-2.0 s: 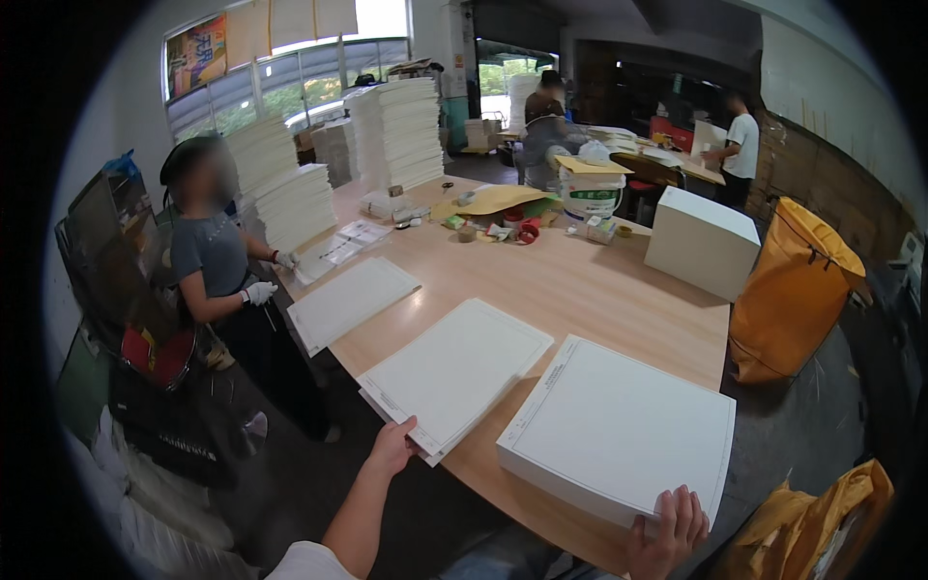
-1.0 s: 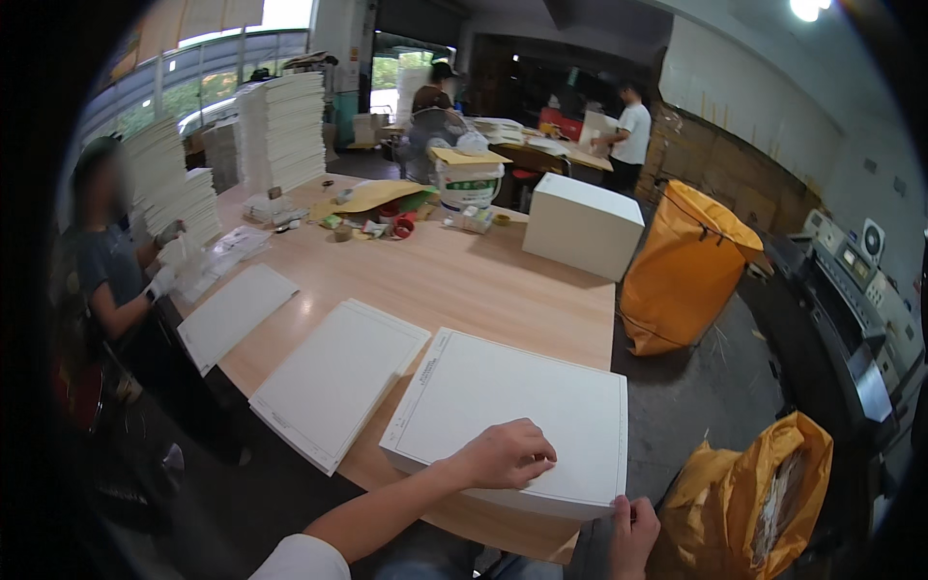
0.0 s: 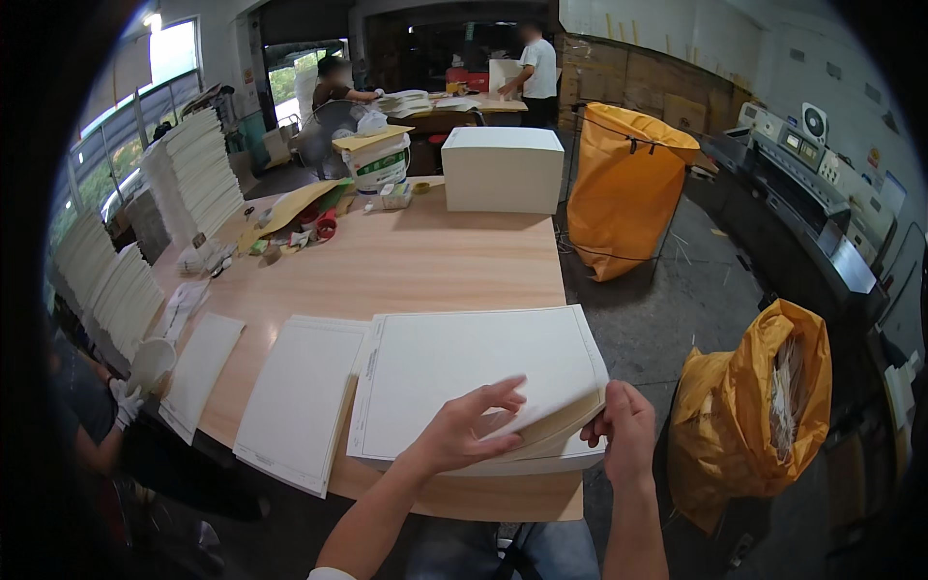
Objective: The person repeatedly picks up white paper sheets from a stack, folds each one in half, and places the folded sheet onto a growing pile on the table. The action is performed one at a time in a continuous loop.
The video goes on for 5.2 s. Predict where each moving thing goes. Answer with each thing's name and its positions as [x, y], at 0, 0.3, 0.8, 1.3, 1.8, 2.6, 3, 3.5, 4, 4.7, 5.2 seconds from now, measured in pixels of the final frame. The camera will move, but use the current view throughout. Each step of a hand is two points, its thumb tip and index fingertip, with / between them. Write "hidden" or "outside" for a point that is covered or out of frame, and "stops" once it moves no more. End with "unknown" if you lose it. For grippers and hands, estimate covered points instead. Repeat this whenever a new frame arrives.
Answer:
batch of white printed sheets: [481, 377] [477, 377] [477, 376] [478, 376] [481, 378] [499, 413] [490, 414] [279, 362] [305, 390] stops
left hand: [523, 438]/[527, 396] [525, 454]/[539, 408] [520, 441]/[538, 412] [520, 444]/[535, 417] [528, 449]/[546, 416] [413, 503]/[405, 497] [412, 486]/[426, 472] [268, 450]/[272, 432] [289, 446]/[300, 442] [519, 418]/[527, 405] [523, 437]/[528, 412]
right hand: [608, 381]/[603, 415] [605, 378]/[607, 412] [602, 378]/[600, 412] [604, 377]/[600, 411] [528, 471]/[535, 444] [524, 472]/[529, 455] [535, 474]/[538, 450] [540, 468]/[537, 441] [541, 470]/[537, 441] [625, 431]/[633, 447] [603, 399]/[611, 426]

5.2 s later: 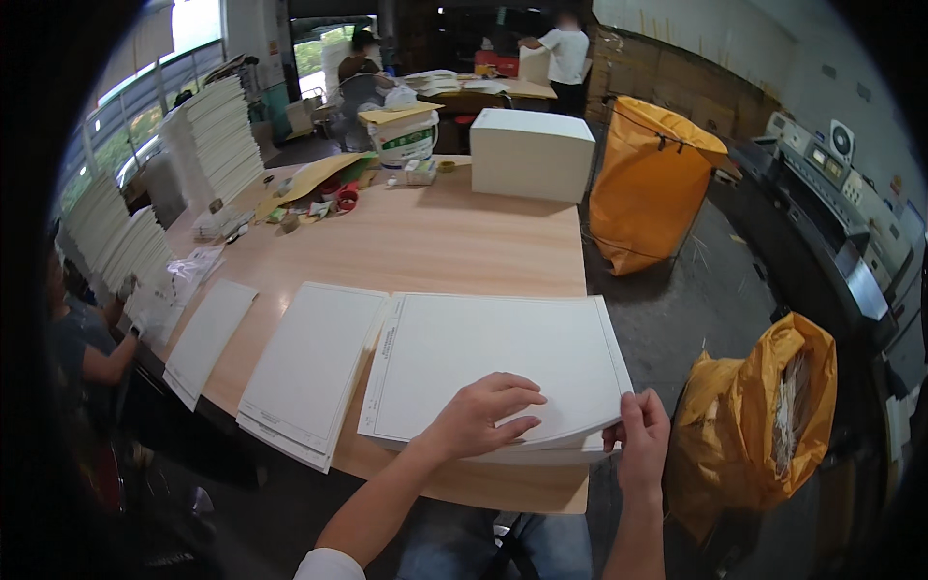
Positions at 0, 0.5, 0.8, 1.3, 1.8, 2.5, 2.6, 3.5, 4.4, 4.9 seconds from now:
batch of white printed sheets: [493, 362] [502, 359] [496, 361] [496, 361] [493, 358] [495, 361] [497, 361] [491, 368] [424, 311] [337, 336]
left hand: [534, 425]/[542, 399] [529, 432]/[540, 393] [532, 434]/[549, 396] [534, 433]/[552, 380] [525, 416]/[545, 381] [529, 434]/[548, 403] [534, 439]/[551, 403] [359, 424]/[366, 410] [389, 457]/[383, 438] [291, 422]/[296, 403]
right hand: [618, 392]/[623, 420] [619, 380]/[621, 413] [619, 371]/[619, 406] [608, 373]/[607, 406] [608, 373]/[606, 407] [616, 369]/[616, 404] [616, 370]/[618, 403] [519, 469]/[532, 447] [530, 456]/[544, 431] [539, 454]/[554, 432]

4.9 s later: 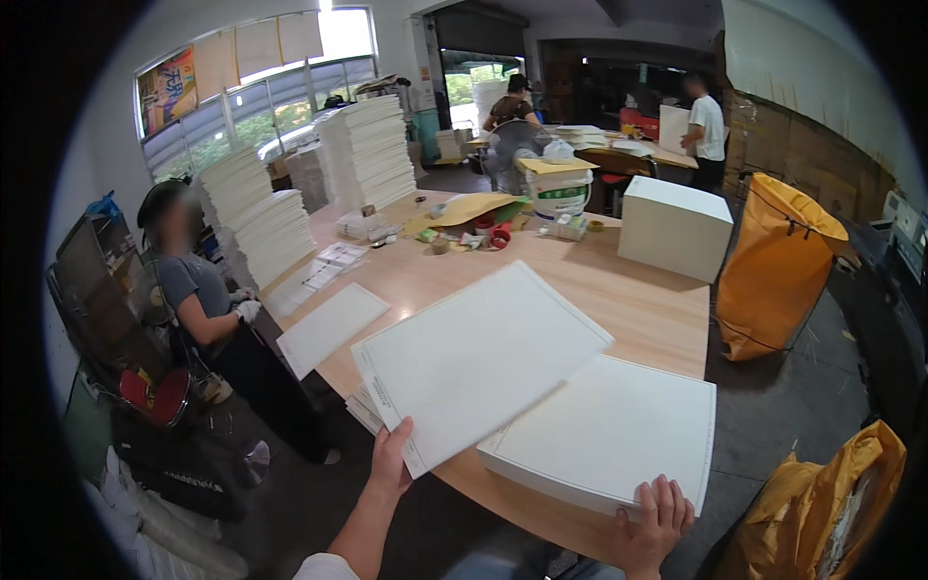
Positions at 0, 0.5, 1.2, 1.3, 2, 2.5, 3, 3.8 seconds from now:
batch of white printed sheets: [476, 360] [436, 376] stops
batch of white printed sheets: [609, 431] [609, 431] [609, 431] [609, 431] [617, 419] stops
left hand: [409, 420]/[418, 406] [396, 423]/[404, 420] [483, 449]/[482, 452] [592, 466]/[591, 457] [632, 488]/[645, 459] [624, 499]/[647, 454] [628, 498]/[653, 462] [627, 477]/[651, 455]
right hand: [625, 509]/[646, 492] [624, 513]/[647, 488] [711, 507]/[705, 517] [703, 507]/[700, 523] [701, 465]/[699, 493] [720, 449]/[707, 481] [716, 451]/[707, 482] [708, 453]/[698, 484]

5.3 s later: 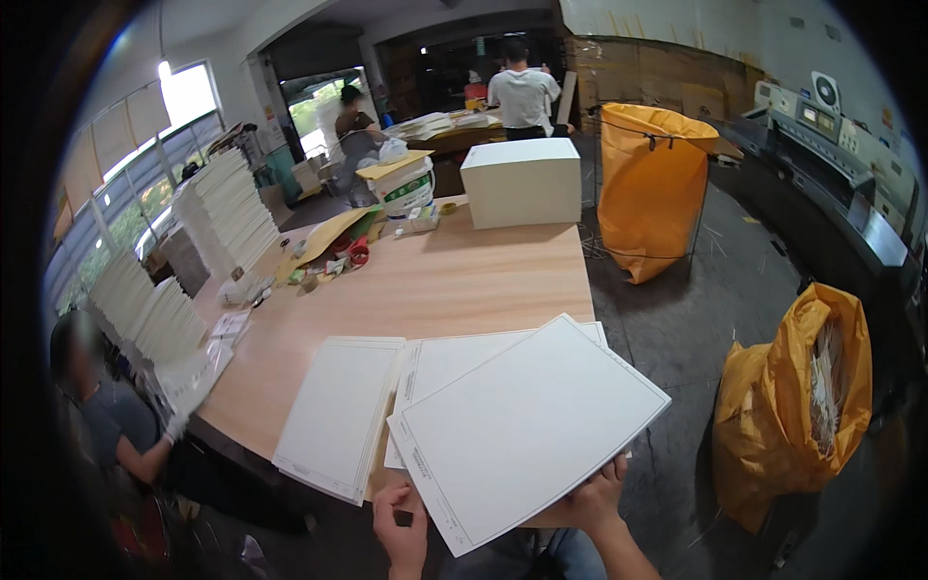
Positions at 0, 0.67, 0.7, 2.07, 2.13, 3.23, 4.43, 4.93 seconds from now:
batch of white printed sheets: [526, 428] [313, 364] [309, 367] [318, 392] [318, 392] hidden hidden hidden
left hand: [421, 496]/[416, 490] [302, 455]/[306, 437] [304, 453]/[307, 437] [540, 437]/[543, 432] [542, 437]/[544, 432] [547, 459]/[554, 418] [544, 458]/[553, 422] [492, 459]/[515, 440]
right hand: [555, 482]/[566, 463] [568, 474]/[571, 447] [569, 474]/[572, 447] [621, 423]/[638, 446] [617, 411]/[628, 438] [619, 393]/[616, 426] [614, 419]/[621, 445] [545, 485]/[559, 466]

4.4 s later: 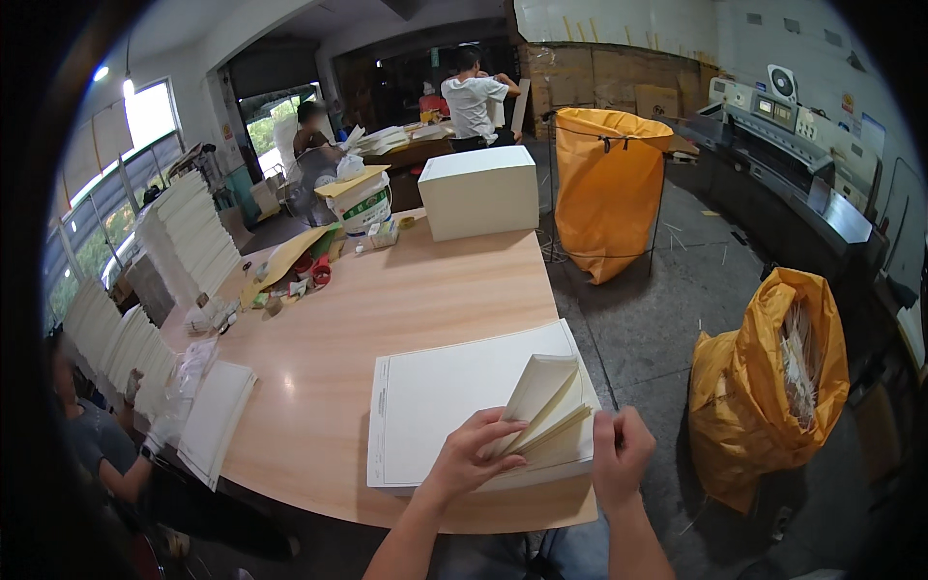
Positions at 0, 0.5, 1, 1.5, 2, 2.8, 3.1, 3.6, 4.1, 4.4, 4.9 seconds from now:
batch of white printed sheets: [478, 405] [485, 402] [500, 432] [462, 436] [311, 442] stops
left hand: [523, 462]/[527, 426] [471, 469]/[491, 448] [403, 523]/[393, 514] [408, 513]/[416, 497] [318, 497]/[321, 488] [491, 449]/[488, 427] [522, 442]/[527, 425] [531, 466]/[531, 423] [516, 441]/[516, 409] [526, 465]/[530, 426] [526, 462]/[532, 426]
right hand: [586, 417]/[597, 441] [528, 488]/[539, 469] [533, 487]/[544, 461] [552, 473]/[557, 450] [549, 472]/[550, 444] [617, 442]/[623, 443] [611, 447]/[620, 453] [586, 403]/[596, 430] [581, 399]/[586, 425] [583, 395]/[590, 423] [581, 390]/[585, 419]

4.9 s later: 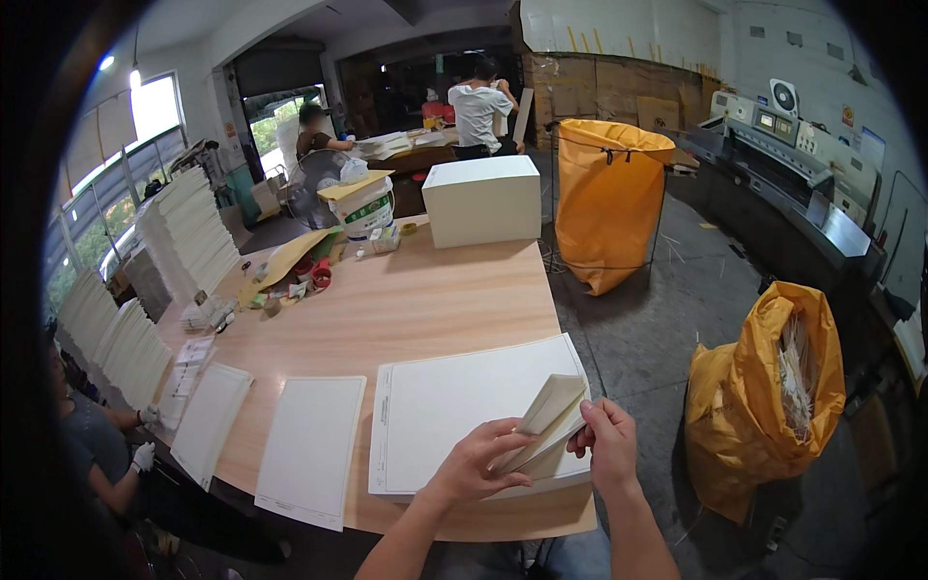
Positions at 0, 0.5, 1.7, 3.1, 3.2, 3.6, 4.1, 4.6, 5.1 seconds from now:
batch of white printed sheets: [478, 410] [479, 409] [497, 441] [316, 436] stops
left hand: [528, 472]/[535, 436] [524, 466]/[536, 437] [412, 529]/[414, 521] [313, 495]/[319, 489] [314, 506]/[313, 499] [505, 457]/[508, 439] [525, 450]/[529, 440] [534, 477]/[533, 430] [525, 466]/[528, 427]
right hand: [585, 401]/[588, 429] [586, 403]/[587, 429] [530, 494]/[541, 484] [549, 487]/[552, 463] [544, 486]/[550, 464] [577, 479]/[589, 458] [595, 430]/[616, 448] [595, 411]/[599, 437] [585, 405]/[589, 435]

